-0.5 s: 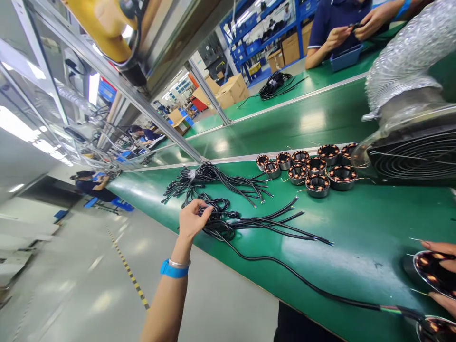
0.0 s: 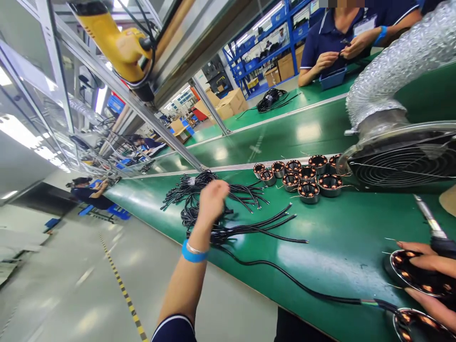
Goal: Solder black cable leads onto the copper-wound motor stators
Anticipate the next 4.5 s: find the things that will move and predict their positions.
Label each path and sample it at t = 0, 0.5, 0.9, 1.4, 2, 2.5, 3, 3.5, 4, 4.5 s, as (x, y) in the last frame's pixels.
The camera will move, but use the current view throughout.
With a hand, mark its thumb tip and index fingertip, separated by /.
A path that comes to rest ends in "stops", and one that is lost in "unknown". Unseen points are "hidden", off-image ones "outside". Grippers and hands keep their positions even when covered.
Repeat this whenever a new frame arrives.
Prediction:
soldering iron: hidden outside outside outside (448, 276) outside (450, 275) outside outside outside
copper-wound stator: hidden (429, 279) (437, 270) (421, 262) (415, 264) (411, 263) (411, 258) (421, 259) stops
black cable: (239, 198) (276, 222) (299, 234) (296, 231) (288, 229) (288, 229) (289, 228) (292, 228) stops
left hand: (230, 186)/(226, 192) (298, 218)/(288, 220) (319, 239)/(311, 243) (394, 234)/(373, 258) (369, 232)/(355, 244) (372, 244)/(360, 251) (383, 236)/(364, 242) (376, 234)/(371, 241) (379, 233)/(370, 240) (380, 233)/(372, 242)

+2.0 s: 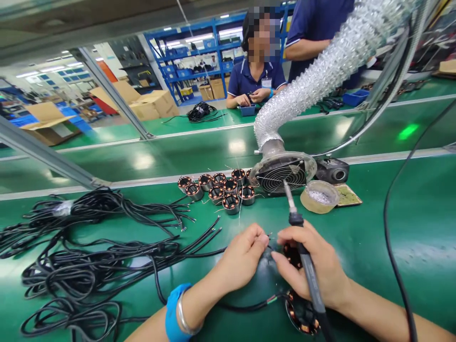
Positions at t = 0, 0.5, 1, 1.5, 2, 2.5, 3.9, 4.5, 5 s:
soldering iron: (305, 258) (311, 252) (306, 257) (357, 248) (351, 247) (341, 269) (342, 270) (345, 270) (343, 273)
left hand: (269, 236)/(263, 248) (272, 245)/(266, 254) (277, 237)/(268, 244) (274, 235)/(272, 241) stops
right hand: (279, 251)/(277, 240) (285, 237)/(278, 230) (287, 237)/(277, 236) (327, 237)/(319, 231) (321, 238)/(314, 234) (316, 256)/(304, 246) (318, 258)/(304, 248) (324, 258)/(311, 247) (320, 260)/(308, 250)

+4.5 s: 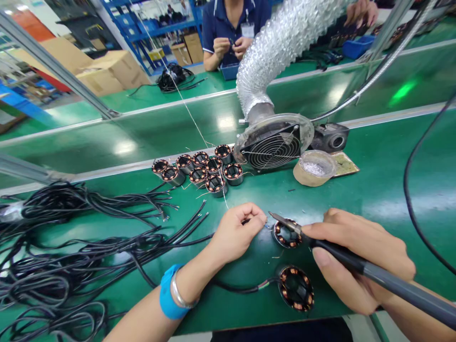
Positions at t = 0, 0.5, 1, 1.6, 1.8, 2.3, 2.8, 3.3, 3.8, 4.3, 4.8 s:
soldering iron: (351, 261) (347, 264) (351, 262) (346, 244) (344, 243) (311, 244) (311, 247) (307, 243) (379, 254) (375, 246) (375, 280)
left hand: (267, 216)/(263, 225) (266, 216)/(264, 225) (266, 217)/(263, 225) (267, 216)/(263, 225) (267, 216)/(263, 225) (271, 223)/(262, 235) (273, 224)/(262, 234) (269, 224)/(258, 235) (267, 223)/(262, 236) stops
right hand: (322, 245)/(308, 236) (318, 247)/(304, 238) (321, 245)/(306, 236) (314, 228)/(310, 206) (309, 220)/(305, 207) (280, 224)/(272, 228) (283, 228)/(273, 226) (286, 227)/(273, 223) (340, 237)/(328, 215) (336, 236)/(327, 231) (338, 265)/(324, 254)

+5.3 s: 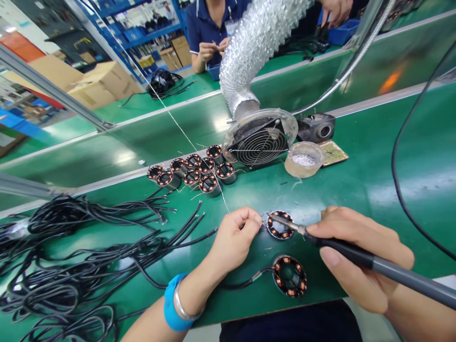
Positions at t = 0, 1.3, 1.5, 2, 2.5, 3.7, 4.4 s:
soldering iron: (360, 257) (305, 249) (309, 247) (305, 241) (354, 249) (369, 280) (373, 264)
black cable: (199, 239) (198, 240) (199, 240) (200, 239) (246, 234) (252, 229) (251, 228)
left hand: (261, 217)/(257, 229) (268, 223)/(258, 239) (268, 222)/(259, 236) (266, 222)/(260, 237) (262, 224)/(261, 240) stops
right hand: (328, 247)/(312, 235) (280, 230)/(267, 233) (281, 231)/(272, 227) (282, 223)/(270, 220) (319, 239)/(301, 217) (333, 265)/(312, 254) (330, 245)/(317, 228)

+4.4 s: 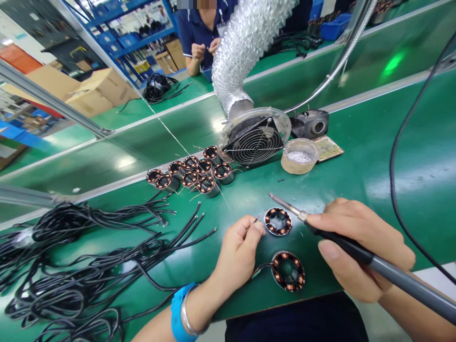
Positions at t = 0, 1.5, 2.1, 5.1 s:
soldering iron: (362, 255) (289, 231) (292, 217) hidden
copper-wound stator: (277, 222) (275, 226) (275, 224) (264, 245)
black cable: (249, 226) (199, 228) (195, 232) (29, 257)
left hand: (261, 222)/(261, 237) (258, 216)/(255, 221) (257, 215)/(256, 219) (27, 266)/(49, 246)
right hand: (323, 238)/(309, 223) (271, 219)/(257, 224) (266, 208)/(257, 198) unknown

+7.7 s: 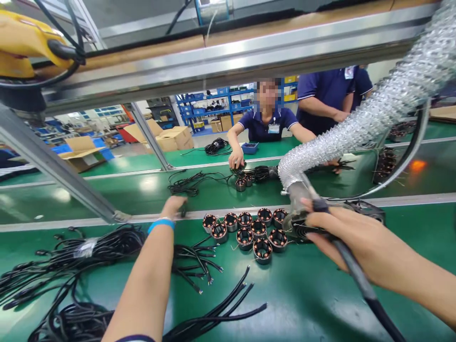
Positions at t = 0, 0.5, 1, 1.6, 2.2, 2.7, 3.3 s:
soldering iron: (343, 252) hidden hidden (376, 328) outside outside outside
copper-wound stator: (219, 233) (220, 232) (224, 243) (341, 317) outside outside outside
copper-wound stator: (210, 223) (211, 223) (213, 231) (305, 280) stops
thin solder wire: (203, 191) (203, 191) (203, 191) (203, 191) (306, 178) (309, 188) (304, 197)

